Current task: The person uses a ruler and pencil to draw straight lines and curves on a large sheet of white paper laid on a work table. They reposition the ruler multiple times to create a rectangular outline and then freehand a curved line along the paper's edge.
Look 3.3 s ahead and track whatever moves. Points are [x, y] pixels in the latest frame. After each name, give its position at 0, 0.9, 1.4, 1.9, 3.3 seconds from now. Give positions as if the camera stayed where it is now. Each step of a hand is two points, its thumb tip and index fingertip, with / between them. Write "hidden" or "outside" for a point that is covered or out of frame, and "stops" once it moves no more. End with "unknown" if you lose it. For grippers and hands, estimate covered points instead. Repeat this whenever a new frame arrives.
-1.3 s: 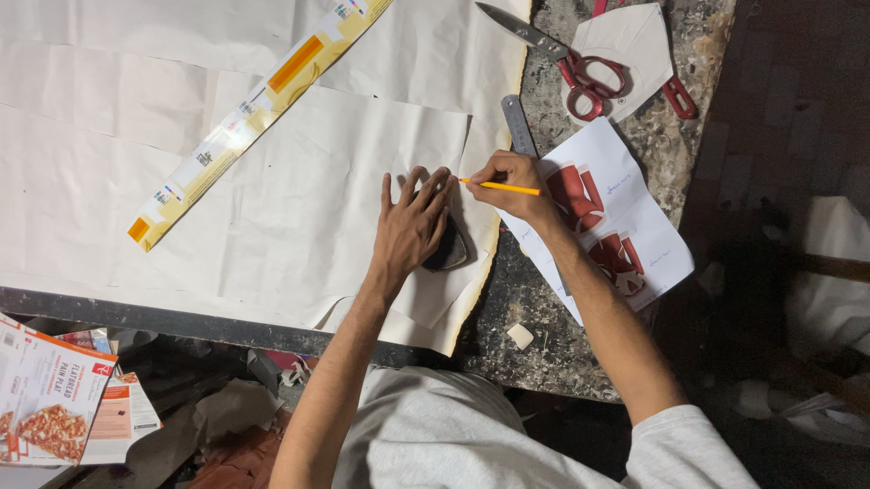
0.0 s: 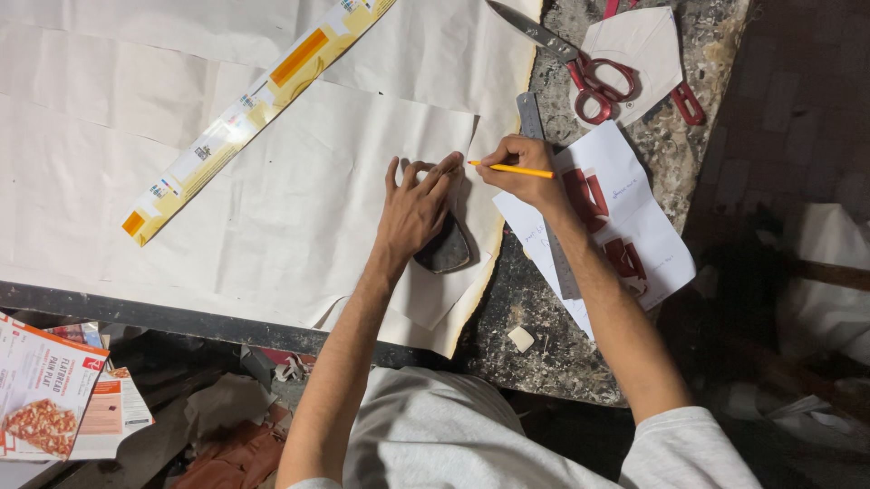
yellow-orange pencil: [514, 168] [519, 161] [519, 151] [518, 152] [522, 130]
left hand: [448, 198]/[454, 169] [445, 185]/[459, 158] [443, 178]/[461, 142] [447, 178]/[463, 139] [459, 173]/[464, 135]
right hand: [480, 170]/[490, 169] [483, 160]/[492, 156] [485, 152]/[494, 148] [485, 147]/[493, 145] [487, 127]/[497, 124]

